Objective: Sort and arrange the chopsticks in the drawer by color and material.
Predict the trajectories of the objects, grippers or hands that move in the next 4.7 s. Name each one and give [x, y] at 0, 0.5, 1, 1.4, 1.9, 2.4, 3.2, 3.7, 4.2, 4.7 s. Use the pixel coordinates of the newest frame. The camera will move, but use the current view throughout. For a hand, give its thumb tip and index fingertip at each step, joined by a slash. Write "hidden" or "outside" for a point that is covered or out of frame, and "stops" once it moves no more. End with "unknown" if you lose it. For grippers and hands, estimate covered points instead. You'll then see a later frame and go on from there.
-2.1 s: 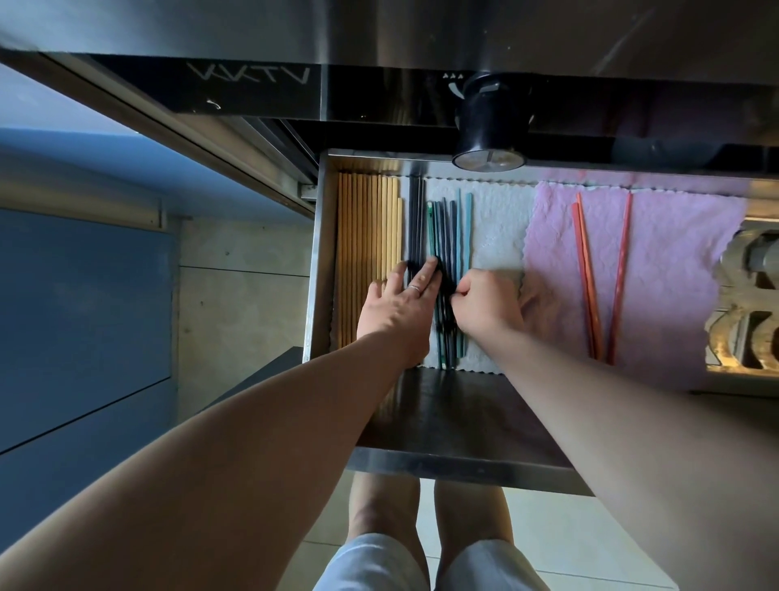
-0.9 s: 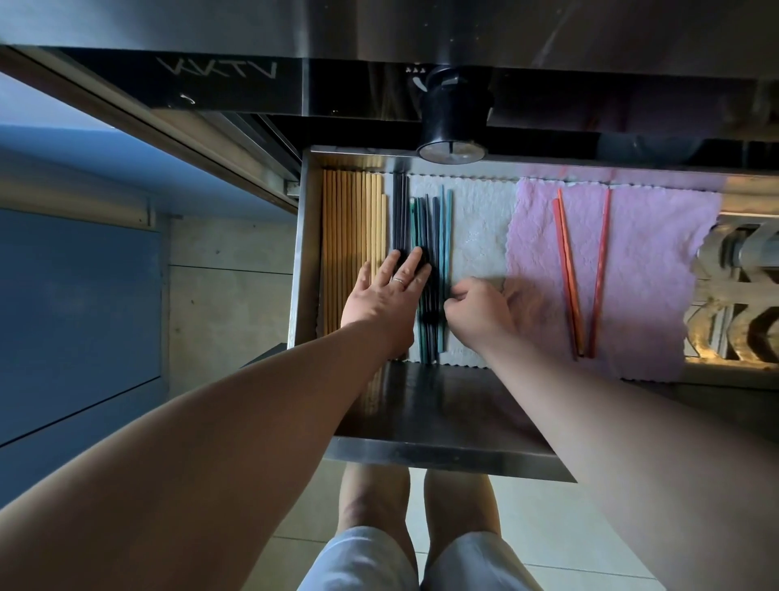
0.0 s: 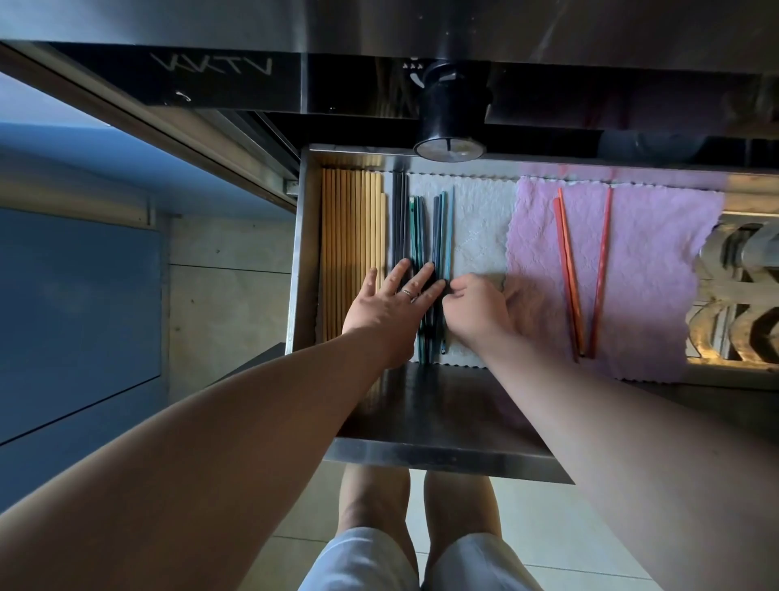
red chopstick: [566, 278] [566, 278] [566, 278] [566, 278] [566, 278] [566, 278] [579, 281] [553, 281] [445, 278] [447, 278]
red chopstick: [601, 273] [601, 273] [601, 273] [601, 273] [601, 273] [601, 273] [605, 275] [578, 274] [468, 274] [457, 271]
left hand: [397, 325]/[441, 270] [397, 324]/[437, 271] [388, 340]/[435, 306] [382, 335]/[428, 299] [399, 308]/[449, 262] [415, 308]/[457, 263] [583, 291]/[573, 300] [549, 296]/[548, 306] [437, 293]/[435, 296] [426, 294]/[426, 295]
right hand: [454, 291]/[452, 278] [461, 294]/[456, 290] [456, 299]/[450, 297] [456, 303]/[449, 307] [456, 302]/[457, 314] [511, 293]/[498, 281] [594, 302]/[602, 309] [575, 301]/[578, 311] [461, 298]/[468, 303] [472, 288]/[461, 296]

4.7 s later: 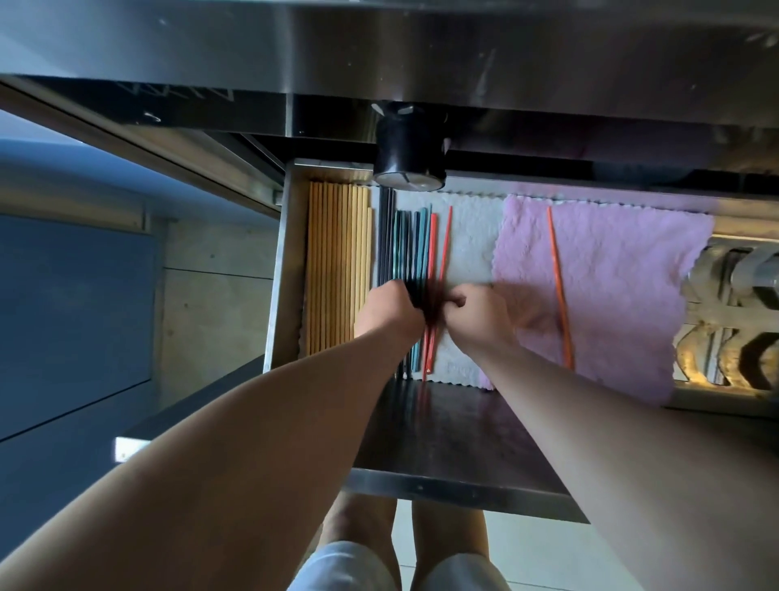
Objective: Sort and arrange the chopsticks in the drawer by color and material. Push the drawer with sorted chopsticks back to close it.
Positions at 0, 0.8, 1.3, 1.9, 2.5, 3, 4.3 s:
orange chopstick: [561, 289] [560, 288] [524, 289] [454, 299] [438, 297] stops
stainless steel drawer: [531, 333] [531, 333] [531, 333] [531, 333] [531, 333] [531, 333] [575, 320]
left hand: [410, 310]/[410, 312] [435, 306]/[450, 264] [427, 314]/[441, 270] [392, 327]/[429, 275] [378, 337]/[424, 289] [445, 398]/[432, 356] [486, 557]/[505, 535]
right hand: [455, 306]/[444, 313] [562, 304]/[572, 288] [528, 302]/[528, 294] [462, 311]/[453, 298] [446, 319]/[443, 311] [504, 391]/[493, 366] outside/[673, 545]

